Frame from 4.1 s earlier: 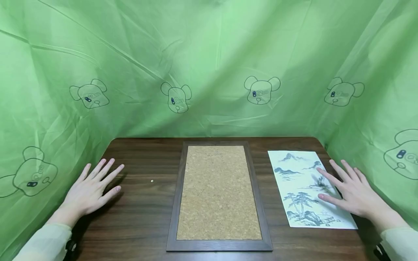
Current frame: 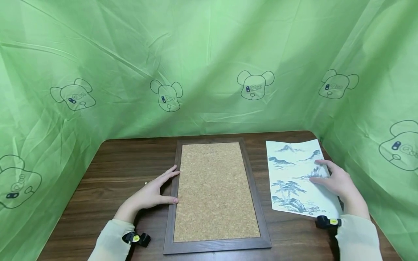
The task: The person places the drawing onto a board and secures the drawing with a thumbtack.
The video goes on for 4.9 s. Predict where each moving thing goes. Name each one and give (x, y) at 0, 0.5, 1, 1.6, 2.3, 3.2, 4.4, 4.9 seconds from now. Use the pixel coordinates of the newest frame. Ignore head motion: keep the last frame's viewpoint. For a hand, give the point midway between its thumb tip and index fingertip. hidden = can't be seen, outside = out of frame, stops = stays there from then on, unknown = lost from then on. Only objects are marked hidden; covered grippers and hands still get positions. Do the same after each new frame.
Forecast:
ink landscape drawing on white paper: (298, 175) (301, 171) (292, 159) (291, 156) (255, 181) (252, 187) (251, 191) (251, 191)
right hand: (315, 169) (319, 160) (315, 150) (314, 150) (272, 169) (272, 177) (276, 184) (276, 184)

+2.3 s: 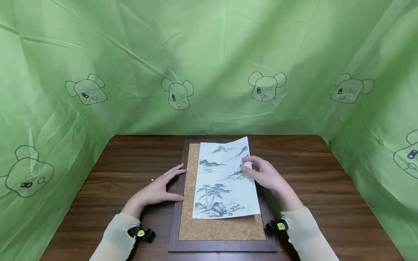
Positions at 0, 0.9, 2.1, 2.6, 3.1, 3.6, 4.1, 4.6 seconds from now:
ink landscape drawing on white paper: (225, 178) (222, 184) (221, 188) stops
right hand: (242, 165) (242, 172) (246, 179) (246, 179) (247, 173) (245, 177) stops

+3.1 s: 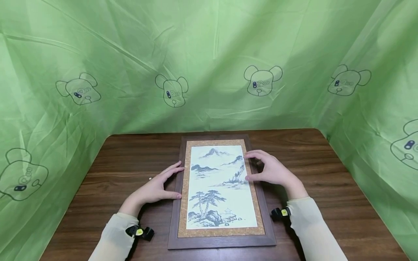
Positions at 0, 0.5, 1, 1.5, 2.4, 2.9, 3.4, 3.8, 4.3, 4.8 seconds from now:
small brass thumbtack: (150, 178) (150, 178) (150, 178) (150, 178) (150, 178) (150, 178) (150, 179) (150, 175) (148, 170) (148, 169)

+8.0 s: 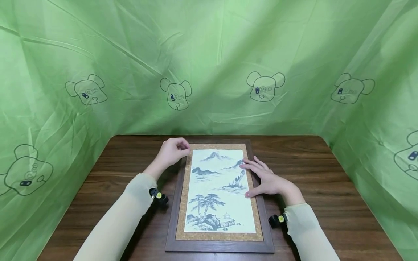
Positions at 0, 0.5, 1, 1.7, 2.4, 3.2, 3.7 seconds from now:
small brass thumbtack: (190, 149) (211, 146) (219, 150) (223, 151) stops
left hand: (188, 150) (209, 146) (218, 150) (222, 151) stops

